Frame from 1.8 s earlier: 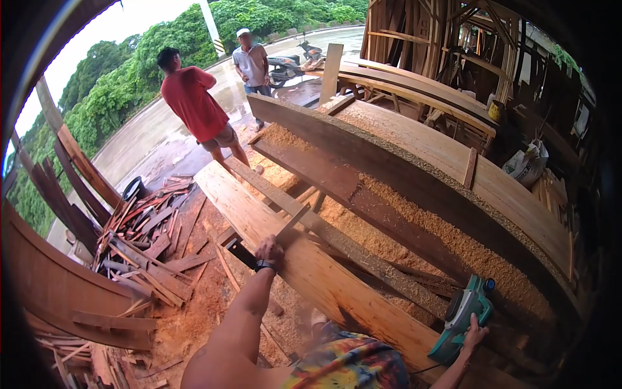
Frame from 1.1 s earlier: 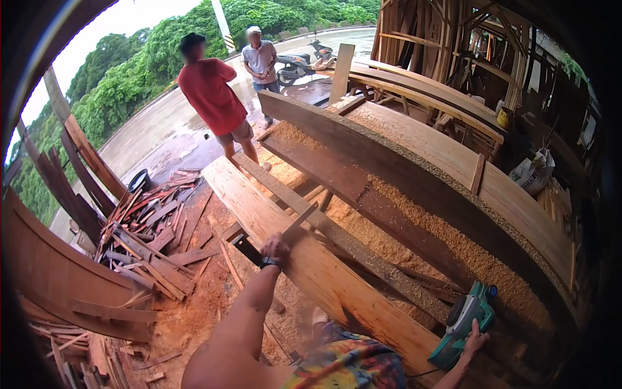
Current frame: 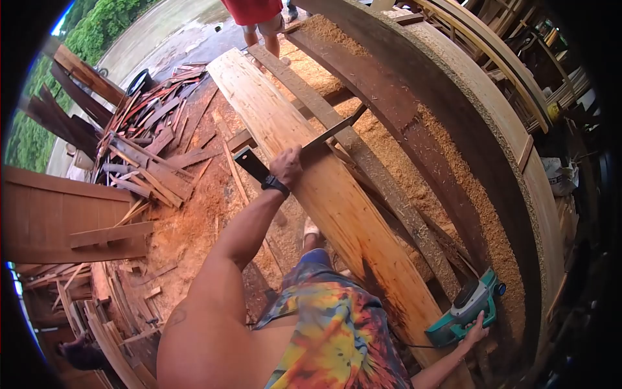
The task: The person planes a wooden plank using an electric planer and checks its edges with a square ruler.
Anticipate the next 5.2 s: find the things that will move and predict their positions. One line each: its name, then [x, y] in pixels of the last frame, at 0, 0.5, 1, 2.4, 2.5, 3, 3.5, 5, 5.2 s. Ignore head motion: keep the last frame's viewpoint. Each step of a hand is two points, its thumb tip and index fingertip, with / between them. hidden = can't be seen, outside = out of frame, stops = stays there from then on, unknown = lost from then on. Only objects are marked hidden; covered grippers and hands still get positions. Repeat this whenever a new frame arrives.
black metal try square: [309, 147] [250, 89] [246, 75] [245, 71] stops
left hand: [294, 156]/[298, 150] [242, 96]/[246, 89] [237, 83]/[239, 76] [241, 80]/[238, 78] stops
right hand: [484, 310]/[479, 317] [487, 309]/[481, 321] [483, 317]/[480, 324] [482, 318]/[486, 328] [481, 318]/[484, 329] [482, 318]/[481, 329] [483, 317]/[485, 328] stops

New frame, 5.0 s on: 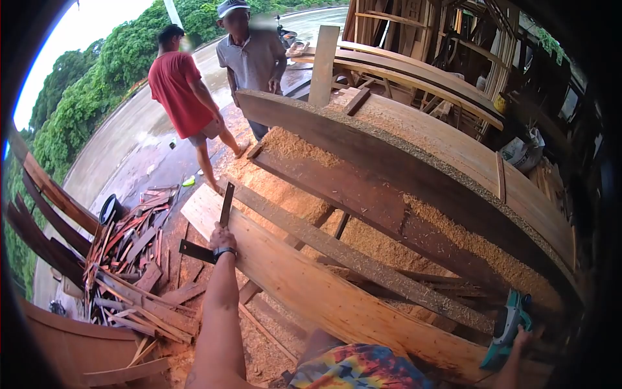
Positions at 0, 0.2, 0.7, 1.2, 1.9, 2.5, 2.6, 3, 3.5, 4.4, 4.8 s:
black metal try square: [224, 217] [224, 218] [224, 218] [225, 217] [224, 217] [227, 221] [230, 223] [233, 227] [234, 228] [286, 261] [285, 262]
left hand: [226, 227]/[221, 227] [226, 227]/[221, 227] [227, 227]/[221, 228] [226, 227]/[220, 228] [226, 227]/[220, 227] [228, 230]/[224, 229] [229, 232]/[225, 231] [231, 241]/[229, 235] [231, 241]/[230, 234] [280, 272]/[279, 262] [282, 273]/[279, 262]

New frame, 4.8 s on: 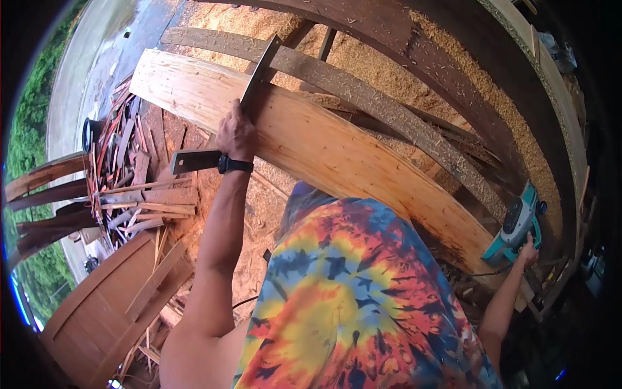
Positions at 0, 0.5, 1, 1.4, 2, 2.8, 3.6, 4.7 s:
black metal try square: [246, 98] [258, 106] [345, 154] [352, 157] [358, 155] [361, 159] [360, 156] [361, 153]
left hand: [243, 114]/[238, 100] [256, 120]/[254, 119] [340, 167]/[337, 167] [348, 171]/[343, 166] [351, 176]/[349, 168] [352, 178]/[350, 170] [350, 175]/[349, 168] [350, 175]/[348, 165]
right hand: [529, 232]/[527, 242] [529, 231]/[527, 240] [529, 229]/[528, 234] [531, 230]/[527, 235] [525, 224]/[530, 225] [523, 220]/[528, 221] [525, 223]/[531, 223] [523, 217]/[529, 220]

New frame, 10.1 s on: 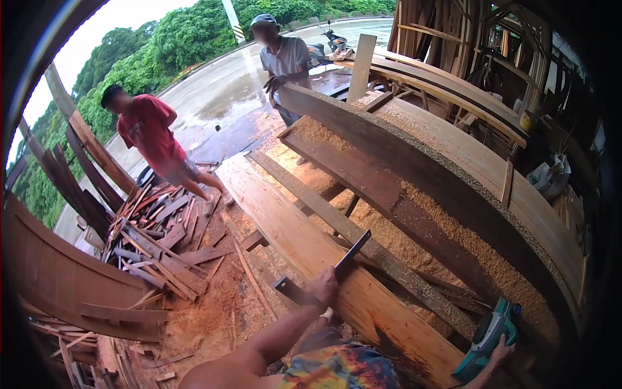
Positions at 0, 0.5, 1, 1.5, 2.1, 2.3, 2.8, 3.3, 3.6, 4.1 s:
black metal try square: [341, 265] [340, 266] [309, 243] [263, 199] [248, 178] [251, 177] [251, 176] [241, 169] [232, 165] [235, 163]
left hand: [333, 275]/[332, 274] [335, 276]/[333, 274] [308, 253]/[303, 245] [256, 206]/[259, 200] [242, 183]/[246, 176] [241, 181]/[247, 176] [242, 181]/[246, 178] [233, 174]/[235, 172] [226, 167]/[229, 166] [227, 166]/[231, 162]
right hand: [504, 334]/[514, 340] [504, 338]/[516, 340] [507, 339]/[517, 341] [511, 338]/[516, 346] [508, 339]/[515, 349] [508, 339]/[504, 354] [508, 340]/[503, 355] [504, 342]/[501, 352] stops

